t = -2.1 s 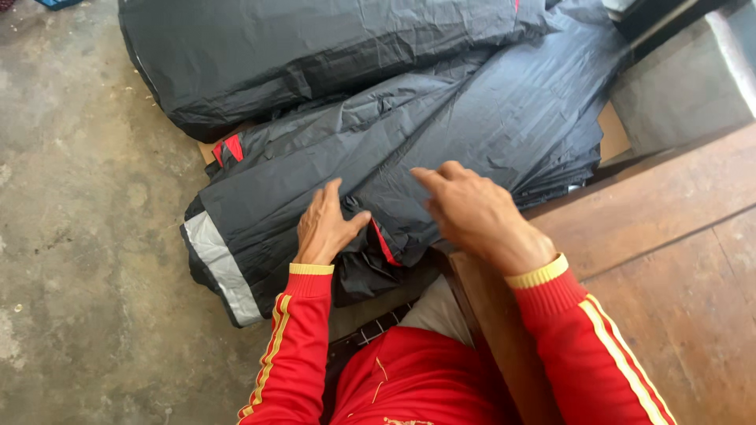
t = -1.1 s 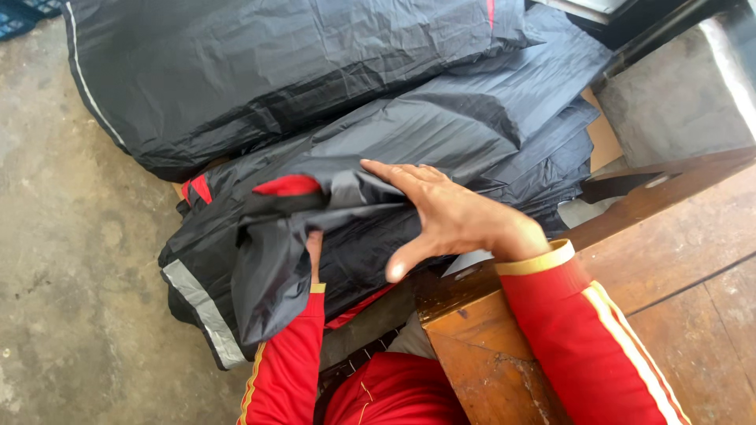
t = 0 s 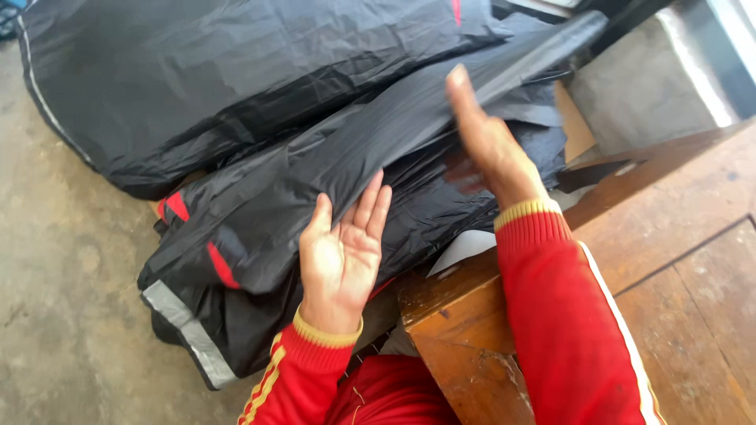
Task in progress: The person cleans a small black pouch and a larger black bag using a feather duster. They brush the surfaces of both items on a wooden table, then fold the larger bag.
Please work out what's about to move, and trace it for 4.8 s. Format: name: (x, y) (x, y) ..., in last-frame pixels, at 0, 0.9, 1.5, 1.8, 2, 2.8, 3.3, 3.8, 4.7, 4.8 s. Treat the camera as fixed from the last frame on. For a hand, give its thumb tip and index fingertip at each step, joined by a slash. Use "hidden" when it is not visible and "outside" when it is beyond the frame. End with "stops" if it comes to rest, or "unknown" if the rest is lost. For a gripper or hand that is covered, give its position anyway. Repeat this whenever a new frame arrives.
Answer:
folded black fabric bag with red trim: (396, 136) (543, 133) outside outside outside outside outside outside outside outside
left hand: (324, 193)/(358, 177) (325, 241)/(328, 204) (624, 362)/(624, 343) (665, 367)/(659, 329) (644, 345)/(645, 301) outside outside outside outside outside
right hand: (452, 74)/(452, 136) (695, 118)/(754, 104) outside outside outside outside outside unknown

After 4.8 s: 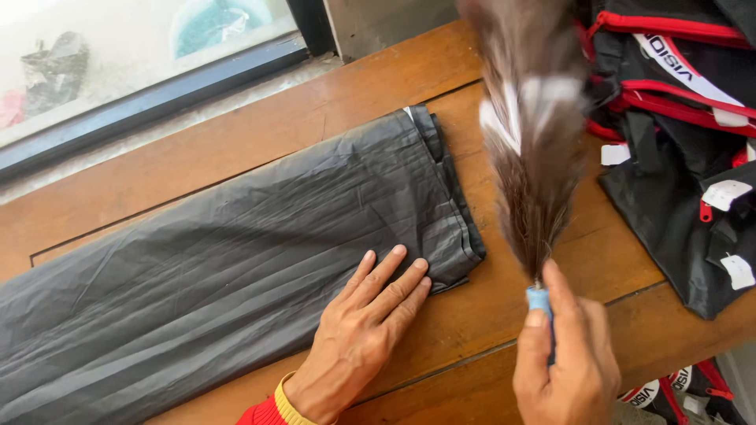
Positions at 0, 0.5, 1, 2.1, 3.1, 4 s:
brown feather duster with blue handle: (534, 159) (370, 200) (318, 244) (222, 345) (307, 242) (445, 161)
left hand: (409, 307)/(428, 281) (298, 265)/(291, 246) (275, 257)/(253, 231) (31, 277)/(61, 225) (259, 243)/(205, 202) (327, 266)/(286, 213)
right hand: (537, 314)/(547, 269) (430, 317)/(418, 265) (392, 333)/(380, 284) outside/(283, 378) (368, 343)/(353, 294) (483, 272)/(474, 224)

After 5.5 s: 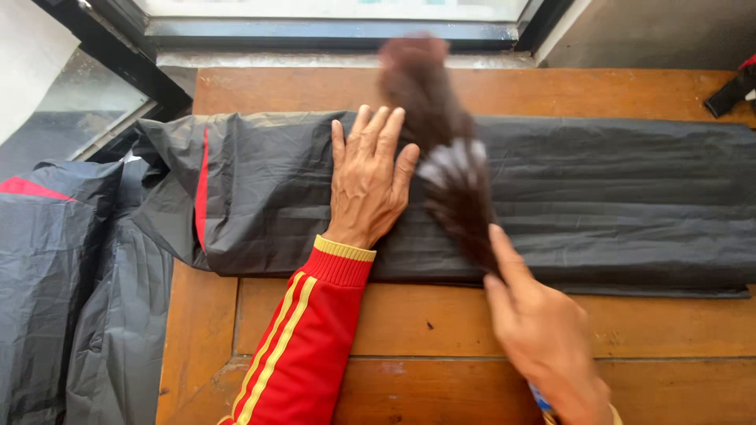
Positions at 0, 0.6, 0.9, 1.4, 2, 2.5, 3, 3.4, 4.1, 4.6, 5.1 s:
brown feather duster with blue handle: (458, 189) (384, 237) (473, 186) (337, 223) (329, 228) (176, 252) (266, 266) (202, 246) (359, 229) (358, 214) (356, 217)
left hand: (414, 150)/(401, 113) (404, 172)/(386, 125) (395, 165)/(362, 124) (371, 207)/(335, 147) (367, 255)/(341, 200) (199, 270)/(180, 242) (274, 280)/(268, 249) (243, 260)/(218, 225) (388, 176)/(383, 189) (351, 151)/(323, 110) (237, 137)/(191, 107)
right hand: (492, 284)/(498, 228) (429, 321)/(420, 268) (475, 289)/(477, 235) (390, 284)/(384, 238) (377, 171)/(379, 131) (374, 174)/(379, 134) (373, 175)/(379, 136) (370, 175)/(374, 136) (397, 164)/(391, 139) (386, 168)/(383, 131) (392, 166)/(385, 130)

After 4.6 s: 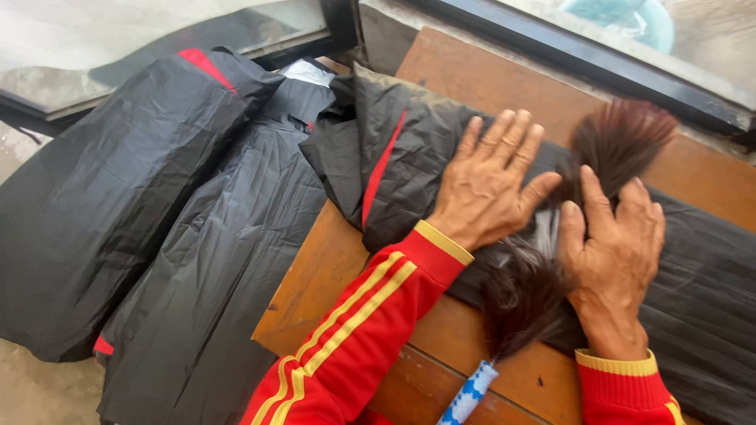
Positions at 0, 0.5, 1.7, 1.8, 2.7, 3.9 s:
brown feather duster with blue handle: (543, 248) (539, 249) (539, 249) (539, 249) (539, 249) (642, 301)
left hand: (556, 179)/(540, 124) (433, 111)/(406, 64) (564, 203)/(536, 126) (524, 168)/(485, 99) (460, 130)/(443, 76) (646, 239)/(640, 200)
right hand: (570, 209)/(589, 172) (579, 211)/(591, 172) (576, 208)/(597, 173) (579, 210)/(596, 173) (527, 220)/(565, 177) (570, 400)/(615, 353)

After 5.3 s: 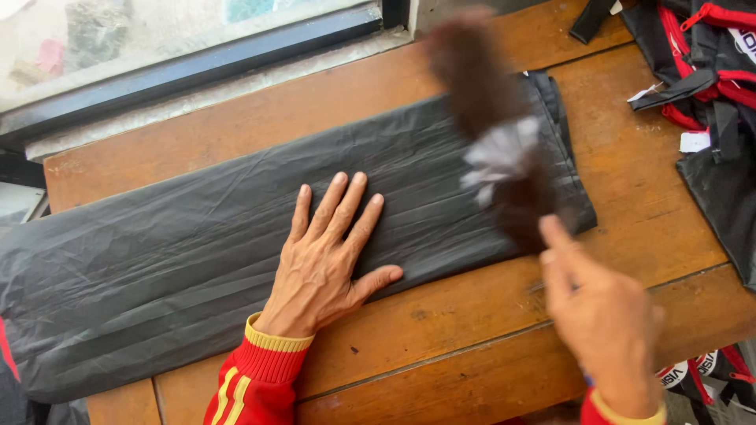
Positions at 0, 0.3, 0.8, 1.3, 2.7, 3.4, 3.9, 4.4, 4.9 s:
folded black fabric bag with red trim: (295, 236) (295, 236) (295, 236) (287, 235) (322, 294) (338, 266) (335, 273) stops
brown feather duster with blue handle: (510, 171) (623, 143) (629, 153) stops
left hand: (402, 273)/(379, 198) (295, 330)/(300, 276) (227, 328)/(239, 318) (164, 332)/(189, 312) (52, 241)/(69, 211) (163, 188)/(138, 160) (182, 196)/(132, 163) (321, 222)/(293, 172) (354, 241)/(331, 189)
right hand: (547, 263)/(550, 224) (629, 233)/(643, 200) (426, 270)/(386, 244) (402, 274)/(361, 247) (433, 146)/(425, 136) (330, 163)/(333, 109) (326, 189)/(330, 128) (339, 189)/(352, 123) (465, 240)/(488, 170)

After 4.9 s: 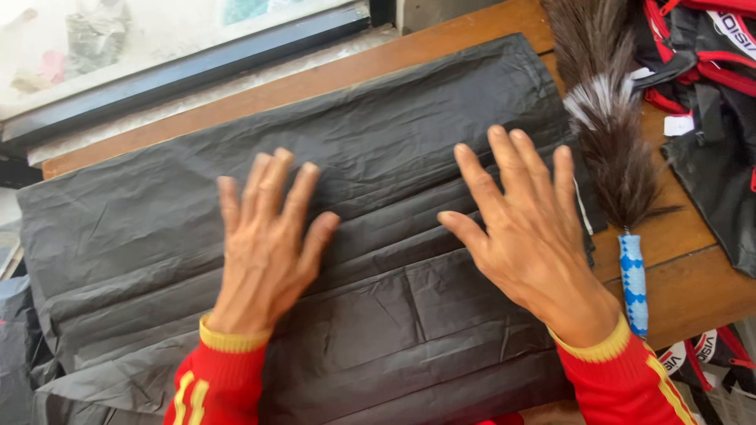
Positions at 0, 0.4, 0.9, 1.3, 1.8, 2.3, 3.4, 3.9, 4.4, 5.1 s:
brown feather duster with blue handle: (608, 130) (608, 130) (608, 130) (614, 121) (529, 145) (546, 123) (455, 126) (346, 143) (249, 201) (133, 301)
left hand: (337, 224)/(313, 173) (429, 349)/(427, 301) (448, 306)/(454, 238) (476, 238)/(475, 179) (470, 184)/(448, 130) (470, 182)/(448, 129) (276, 202)/(236, 162) (266, 202)/(231, 165) (256, 293)/(270, 275) (138, 390)/(104, 351)
right hand: (445, 219)/(464, 149) (532, 316)/(529, 270) (562, 268)/(578, 228) (629, 276)/(664, 218) (592, 274)/(588, 233) (585, 260)/(586, 220) (482, 256)/(486, 211) (388, 267)/(387, 219) (295, 326)/(282, 292) (246, 195)/(245, 149)

